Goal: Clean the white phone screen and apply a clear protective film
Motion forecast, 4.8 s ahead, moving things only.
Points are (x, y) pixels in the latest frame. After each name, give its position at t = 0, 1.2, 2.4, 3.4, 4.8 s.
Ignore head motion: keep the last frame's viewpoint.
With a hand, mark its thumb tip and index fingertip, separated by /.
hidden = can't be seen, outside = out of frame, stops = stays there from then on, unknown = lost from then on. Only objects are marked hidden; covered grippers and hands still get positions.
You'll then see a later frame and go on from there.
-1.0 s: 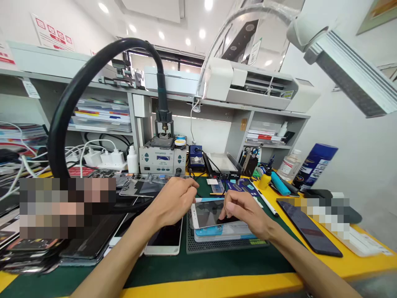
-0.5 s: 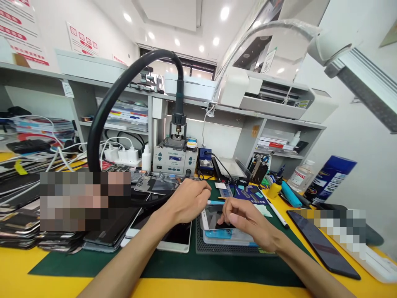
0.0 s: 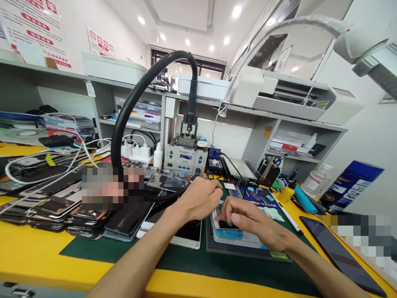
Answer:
left hand: (218, 189)/(222, 195) (221, 193)/(227, 205) (222, 194)/(227, 218) (216, 188)/(219, 205) (219, 188)/(219, 207)
right hand: (232, 216)/(233, 226) (261, 181)/(268, 189) (256, 182)/(263, 192) (253, 192)/(256, 210) (252, 192)/(260, 210)

